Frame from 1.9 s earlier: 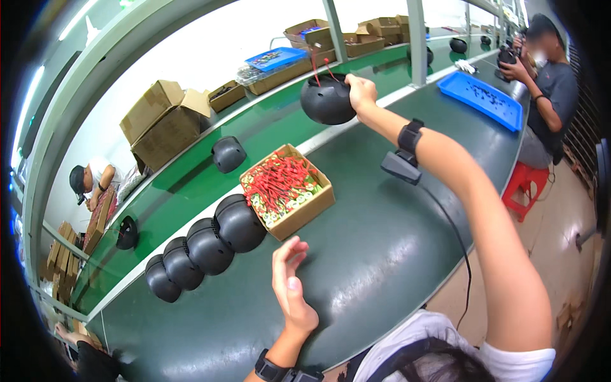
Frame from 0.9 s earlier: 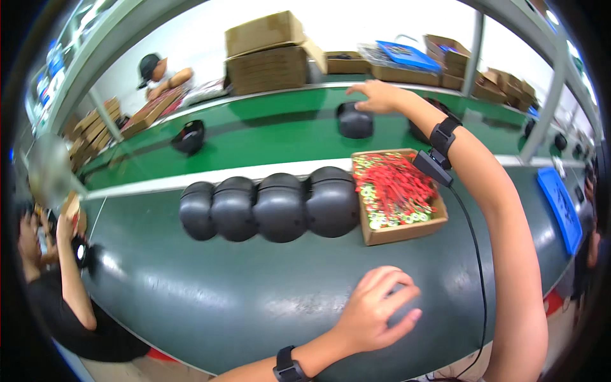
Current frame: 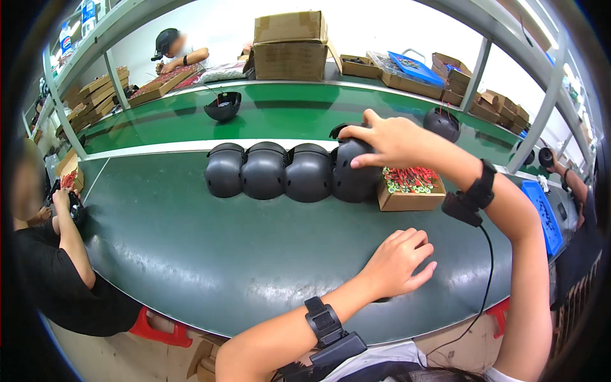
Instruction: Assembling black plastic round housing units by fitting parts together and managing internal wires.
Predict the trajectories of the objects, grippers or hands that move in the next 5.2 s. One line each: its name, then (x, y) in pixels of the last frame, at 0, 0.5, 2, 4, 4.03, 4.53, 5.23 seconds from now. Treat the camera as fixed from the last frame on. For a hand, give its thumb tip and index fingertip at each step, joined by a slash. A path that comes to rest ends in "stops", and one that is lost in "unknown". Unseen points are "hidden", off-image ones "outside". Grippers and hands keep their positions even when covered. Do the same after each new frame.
black half shell with red wires: (223, 106) (223, 106) (379, 209) (394, 248) (394, 247) (395, 247) (391, 258)
left hand: (432, 265)/(425, 257) (427, 258)/(412, 260) (374, 205)/(380, 188) (407, 237)/(404, 232) (406, 238)/(404, 232) (408, 237)/(415, 225) (420, 248)/(426, 233)
right hand: (353, 163)/(346, 136) (256, 83)/(254, 53) (425, 254)/(437, 256) (426, 223)/(423, 206) (427, 221)/(426, 207) (440, 230)/(442, 225) (429, 233)/(418, 199)

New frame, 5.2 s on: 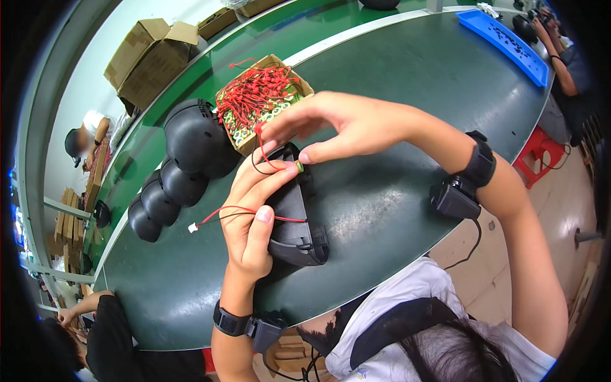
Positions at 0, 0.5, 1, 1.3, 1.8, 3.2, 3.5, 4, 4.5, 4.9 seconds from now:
plain black half shell: (193, 133) (193, 133) (193, 133) (193, 133) (209, 132) (342, 171) (347, 192) (349, 201) (348, 203) (358, 214)
black half shell with red wires: (294, 210) (284, 213) (289, 208) (309, 202) (326, 184) (322, 202) (299, 209) (301, 218) (296, 216) (305, 227)
left hand: (272, 210)/(293, 171) (259, 213)/(279, 170) (257, 207)/(280, 165) (261, 196)/(275, 166) (283, 179)/(286, 156) (284, 199)/(293, 171) (283, 211)/(295, 179) (278, 222)/(294, 188) (274, 225)/(292, 190) (285, 239)/(304, 200)
right hand: (300, 167)/(257, 139) (285, 164)/(262, 154) (287, 163)/(262, 148) (261, 118)/(248, 103) (181, 111)/(207, 100) (320, 163)/(288, 129) (324, 176)/(290, 141) (320, 169)/(293, 152) (318, 169)/(293, 151) (314, 171)/(289, 175)

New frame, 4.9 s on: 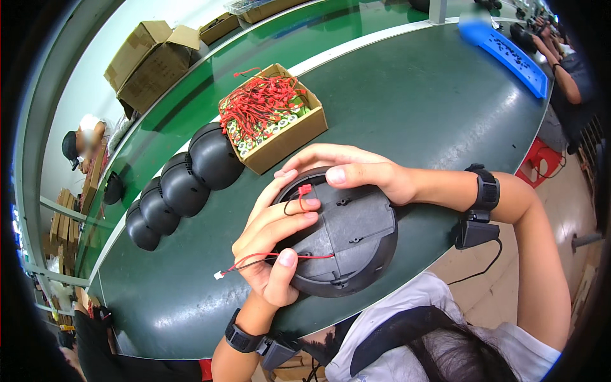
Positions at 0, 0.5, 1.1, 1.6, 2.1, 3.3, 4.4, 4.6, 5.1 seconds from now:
plain black half shell: (367, 227) (376, 231) (360, 162) (352, 41) (316, 30) (338, 15) stops
black half shell with red wires: (310, 239) (310, 235) (321, 158) (332, 40) (297, 37) (319, 20) stops
black half shell with red wires: (113, 188) (113, 188) (113, 188) (113, 188) (113, 188) (147, 150) (281, 204) (287, 193) (295, 211)
left hand: (298, 253)/(315, 213) (313, 307)/(277, 208) (247, 243)/(257, 183) (276, 237)/(295, 199) (305, 215)/(310, 196) (343, 180)/(345, 161) (246, 159)/(302, 154) (226, 167)/(290, 152) (229, 168)/(293, 154)
right hand: (328, 185)/(300, 188) (348, 189)/(304, 179) (354, 107)/(332, 113) (360, 12)/(362, 19) (306, 6)/(320, 10) (157, 154)/(155, 150) (363, 189)/(346, 161) (365, 229)/(354, 221) (352, 269)/(343, 264)

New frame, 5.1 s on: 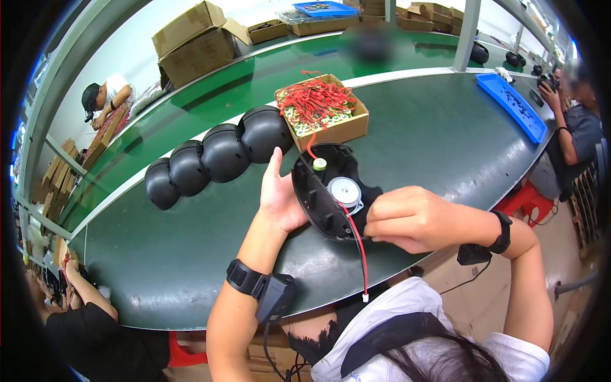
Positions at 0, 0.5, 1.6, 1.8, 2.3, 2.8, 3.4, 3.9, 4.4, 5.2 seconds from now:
black half shell with red wires: (331, 191) (323, 179) (335, 195) (330, 190) (328, 182) (330, 187) (336, 190) (335, 193) (334, 190) (358, 204)
left hand: (279, 144)/(334, 148) (300, 154)/(306, 130) (336, 178)/(322, 145) (333, 176)/(323, 132) (326, 180)/(320, 133) (330, 188)/(327, 138) (333, 194)/(335, 140) (331, 190)/(335, 138) (328, 189)/(333, 138) (357, 184)/(352, 147)
right hand: (380, 238)/(378, 229) (366, 224)/(385, 202) (307, 173)/(309, 168) (339, 165)/(334, 156) (370, 183)/(361, 182) (360, 146)/(348, 147) (379, 129)/(378, 132) (371, 143)/(359, 145) (372, 160)/(363, 158) (356, 178)/(362, 165)

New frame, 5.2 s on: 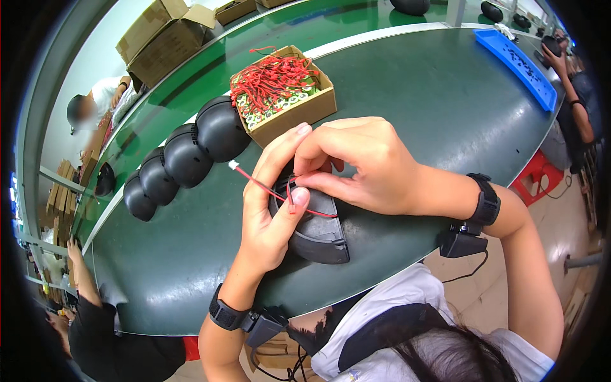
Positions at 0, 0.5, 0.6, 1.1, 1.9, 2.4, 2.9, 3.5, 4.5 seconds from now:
black half shell with red wires: (313, 215) (303, 195) (306, 197) (308, 203) (304, 203) (290, 192) (281, 191) (285, 194) (299, 206)
plain black half shell: (223, 128) (223, 128) (223, 128) (223, 128) (223, 128) (223, 128) (227, 120) (345, 168) (357, 178)
left hand: (310, 190)/(305, 137) (269, 175)/(298, 176) (276, 176)/(300, 183) (268, 182)/(290, 187) (264, 178)/(292, 180) (253, 165)/(279, 169) (255, 153)/(279, 158) (255, 163)/(278, 171) (278, 180)/(301, 184)
right hand: (309, 180)/(311, 166) (324, 126)/(312, 105) (315, 140)/(286, 113) (316, 172)/(283, 139) (313, 161)/(283, 137) (199, 114)/(191, 88) (191, 102)/(203, 89) (343, 149)/(315, 123) (348, 152)/(310, 133)

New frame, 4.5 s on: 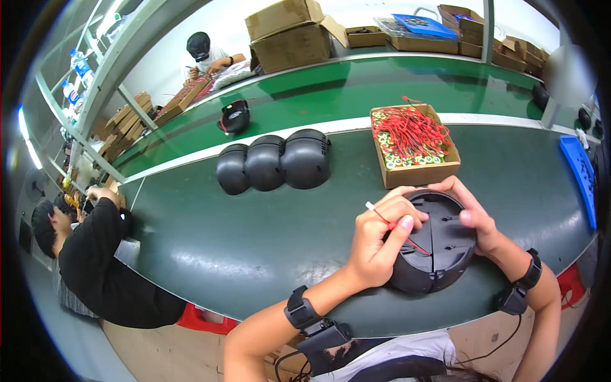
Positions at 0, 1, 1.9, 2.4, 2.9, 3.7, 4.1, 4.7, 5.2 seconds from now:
black half shell with red wires: (412, 244) (435, 203) (415, 215) (446, 195) (458, 81) (421, 79) stops
plain black half shell: (453, 239) (444, 238) (439, 257) (463, 238) (472, 91) (438, 80) stops
black half shell with red wires: (235, 117) (235, 117) (235, 117) (235, 117) (235, 117) (235, 117) (287, 102) (290, 100) (373, 209)
left hand: (410, 219)/(419, 228) (448, 265)/(408, 174) (430, 293)/(424, 178) (431, 280)/(406, 171) (415, 226)/(421, 240) (430, 236)/(423, 251) (433, 232)/(429, 242) (424, 214)/(421, 223) (402, 196)/(385, 165)
right hand: (461, 218)/(431, 189) (470, 193)/(452, 174) (473, 206)/(453, 177) (492, 188)/(458, 160) (480, 74)/(476, 75) (435, 32)/(441, 28) (279, 84)/(285, 84) (308, 89)/(317, 91) (405, 194)/(397, 198)

